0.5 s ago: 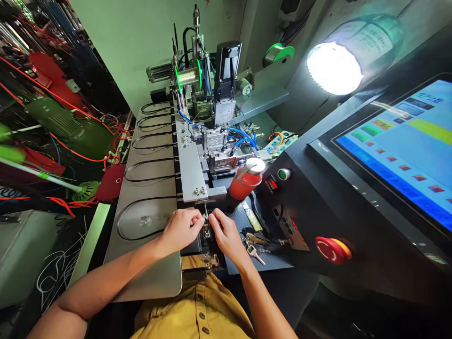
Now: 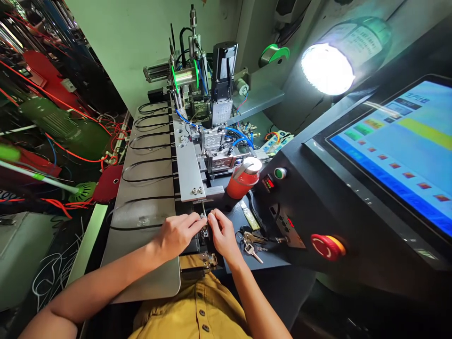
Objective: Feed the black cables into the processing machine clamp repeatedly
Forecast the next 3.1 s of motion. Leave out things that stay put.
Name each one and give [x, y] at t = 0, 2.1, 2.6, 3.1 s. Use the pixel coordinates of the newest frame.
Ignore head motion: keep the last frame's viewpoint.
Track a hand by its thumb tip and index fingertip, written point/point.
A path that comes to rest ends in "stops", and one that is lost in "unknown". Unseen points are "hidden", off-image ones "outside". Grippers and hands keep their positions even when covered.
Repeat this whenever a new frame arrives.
black looped cable: [113, 218] [118, 197] stops
left hand: [198, 224]/[206, 220] [99, 194]/[97, 195] [100, 195]/[95, 194] [67, 173]/[75, 172]

